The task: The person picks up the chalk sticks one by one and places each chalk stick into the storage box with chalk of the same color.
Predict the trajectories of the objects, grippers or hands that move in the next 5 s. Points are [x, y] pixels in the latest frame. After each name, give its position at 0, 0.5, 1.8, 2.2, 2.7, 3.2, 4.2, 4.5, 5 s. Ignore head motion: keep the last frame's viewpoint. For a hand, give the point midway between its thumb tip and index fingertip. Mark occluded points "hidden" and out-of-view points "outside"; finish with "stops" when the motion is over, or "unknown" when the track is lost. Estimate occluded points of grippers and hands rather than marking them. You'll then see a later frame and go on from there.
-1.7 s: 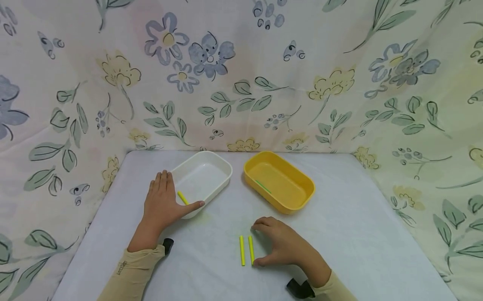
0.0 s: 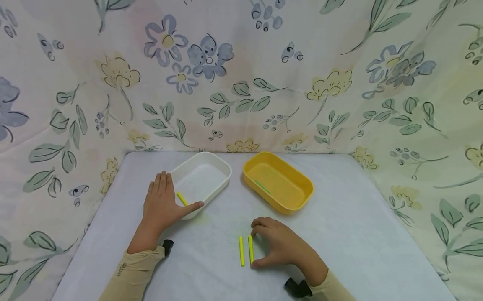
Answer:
yellow chalk stick: [251, 250] [248, 239] [229, 203] [224, 192] [219, 182] [215, 180] [219, 179] [220, 181] [194, 180]
right hand: [250, 253] [248, 242] [229, 204] [223, 195] [219, 185] [216, 181] [219, 181] stops

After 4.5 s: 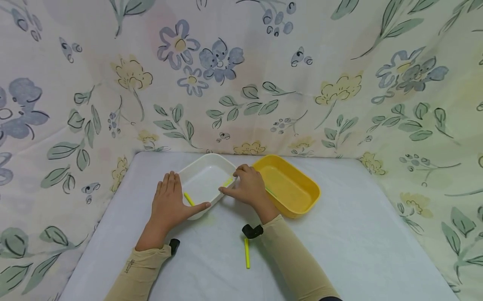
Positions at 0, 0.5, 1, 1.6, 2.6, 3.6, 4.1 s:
yellow chalk stick: [228, 182] [202, 181] stops
right hand: [226, 183] [227, 183] [229, 188] [225, 205] [230, 245] [237, 256] [240, 257]

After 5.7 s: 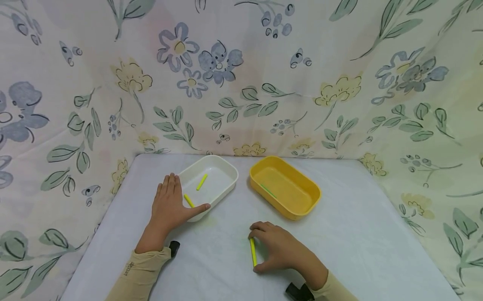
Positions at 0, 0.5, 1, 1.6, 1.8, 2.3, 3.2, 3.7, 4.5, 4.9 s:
yellow chalk stick: [254, 253] [251, 249] [248, 241] [239, 229] [236, 222] [229, 208] [229, 189] [227, 187] [225, 184] [223, 183]
right hand: [250, 257] [248, 253] [245, 244] [236, 231] [233, 224] [226, 210] [225, 190] [224, 186] [222, 184] [220, 183]

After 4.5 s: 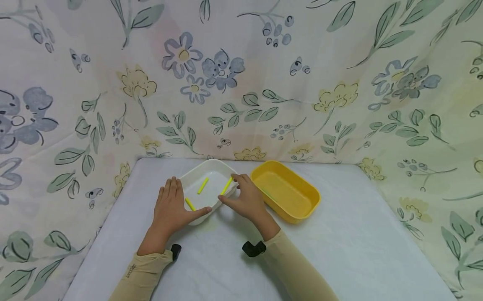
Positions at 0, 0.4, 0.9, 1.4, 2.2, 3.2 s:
yellow chalk stick: [226, 186] [224, 186] [226, 188] [226, 190] [217, 196] [217, 196]
right hand: [224, 187] [222, 186] [224, 188] [224, 189] [224, 190] [241, 200]

